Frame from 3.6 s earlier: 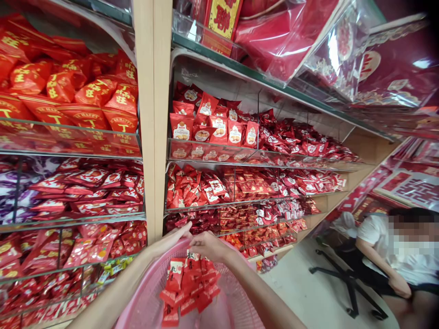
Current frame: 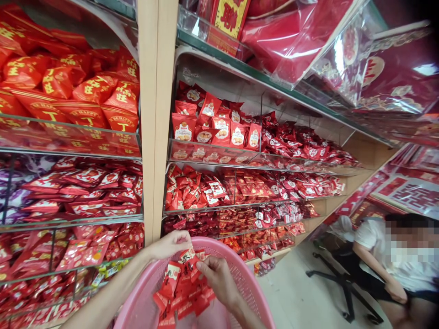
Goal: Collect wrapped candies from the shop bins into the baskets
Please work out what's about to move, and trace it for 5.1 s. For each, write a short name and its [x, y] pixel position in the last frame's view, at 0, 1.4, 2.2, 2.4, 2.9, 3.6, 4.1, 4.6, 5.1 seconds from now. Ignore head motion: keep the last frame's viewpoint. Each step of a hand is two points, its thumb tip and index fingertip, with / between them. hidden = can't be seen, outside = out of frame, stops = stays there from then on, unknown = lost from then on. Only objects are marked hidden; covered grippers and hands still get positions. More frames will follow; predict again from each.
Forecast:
pink plastic basket: [194, 292] [192, 308] [193, 309] [193, 309] [194, 310] [194, 298] [189, 288] [193, 270] [188, 291]
red candy packet with cream label: [194, 269] [211, 266] [208, 266] [207, 266] [208, 268] [208, 269] [204, 263] stops
left hand: [194, 244]/[190, 249] [195, 244]/[196, 249] [197, 244]/[195, 250] [195, 245]/[194, 251] [198, 244]/[196, 250] [196, 244]/[199, 245] [191, 246]/[194, 237] [190, 246]/[195, 238] [192, 243]/[197, 240]
right hand: [199, 261]/[204, 277] [213, 254]/[212, 267] unknown

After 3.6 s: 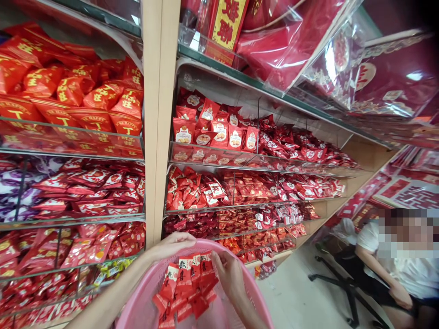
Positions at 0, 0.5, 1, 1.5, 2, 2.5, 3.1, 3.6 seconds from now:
pink plastic basket: [193, 294] [189, 285] [192, 268] [188, 288] [188, 293] [190, 297] [192, 297] [194, 295]
red candy packet with cream label: hidden hidden hidden [200, 222] [197, 261] stops
left hand: [196, 242]/[199, 244] [191, 245]/[194, 237] stops
right hand: [215, 252]/[217, 267] [205, 225]/[203, 234] unknown

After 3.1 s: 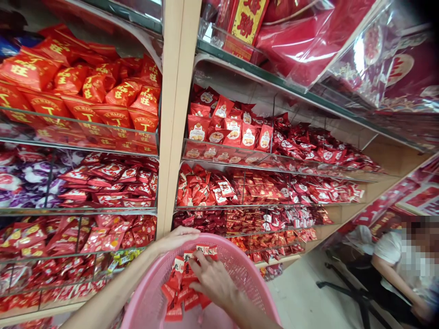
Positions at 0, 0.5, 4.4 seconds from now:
right hand: [192, 287]/[191, 261] [169, 296]/[169, 280] [195, 175]/[193, 174]

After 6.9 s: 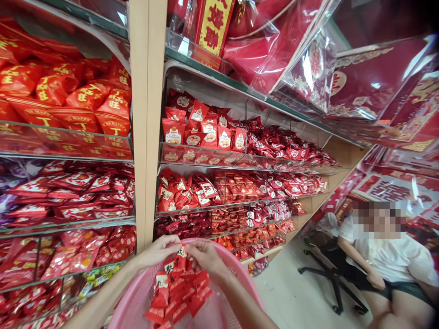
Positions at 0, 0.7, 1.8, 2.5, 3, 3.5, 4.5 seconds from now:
pink plastic basket: [187, 294] [190, 296] [188, 286] [189, 288] [189, 288] [186, 282] [182, 299]
red candy packet with cream label: [180, 260] [176, 275] [215, 257] [188, 259] hidden hidden hidden
left hand: [184, 245]/[179, 252] [186, 254]/[181, 259] [184, 231]/[186, 245] [183, 229]/[186, 246] [181, 228]/[184, 247] [176, 231]/[180, 250] [183, 242]/[179, 261]
right hand: [185, 246]/[187, 256] [175, 273]/[188, 278] [218, 256]/[220, 268] [176, 274]/[181, 282] [183, 273]/[182, 257] [189, 188]/[188, 187] [199, 240]/[202, 250]

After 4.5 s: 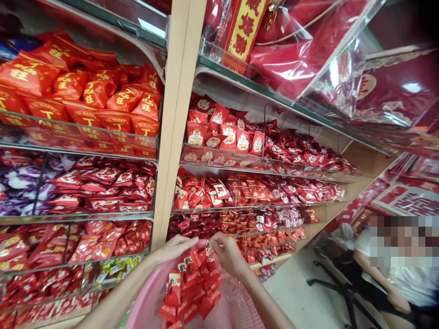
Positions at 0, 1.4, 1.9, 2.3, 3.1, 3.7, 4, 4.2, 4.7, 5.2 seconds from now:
pink plastic basket: [195, 294] [201, 290] [202, 290] [199, 286] [201, 291] [203, 296] [204, 295] [203, 292] [199, 282] [198, 274]
red candy packet with cream label: [211, 257] [219, 251] [213, 258] [208, 259] [208, 259] hidden hidden hidden hidden hidden
red candy packet with cream label: hidden hidden hidden hidden [204, 194] [177, 278] stops
right hand: [212, 239]/[214, 249] [222, 246]/[223, 249] [210, 255]/[216, 253] [207, 222]/[212, 231] [209, 192]/[210, 196] [180, 270]/[181, 273] [182, 265]/[180, 262] [169, 301]/[173, 284] [195, 232]/[188, 225] [181, 199]/[176, 202]

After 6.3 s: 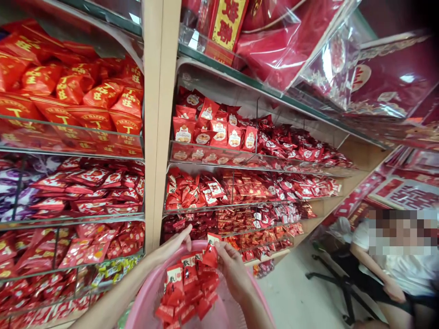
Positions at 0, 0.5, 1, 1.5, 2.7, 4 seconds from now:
pink plastic basket: [195, 295] [201, 276] [201, 279] [196, 278] [185, 280] [195, 309]
red candy packet with cream label: [211, 250] [207, 261] [199, 262] [194, 264] hidden hidden
red candy packet with cream label: hidden hidden hidden hidden [188, 182] [219, 253]
left hand: [191, 225]/[190, 251] [192, 223]/[191, 249] [192, 225]/[193, 250] [187, 226]/[186, 251] [178, 226]/[178, 252] [195, 243]/[193, 265]
right hand: [218, 244]/[214, 249] [210, 249]/[213, 246] [202, 252]/[201, 252] [202, 249]/[199, 254] [194, 186]/[191, 182] [226, 264]/[230, 271]

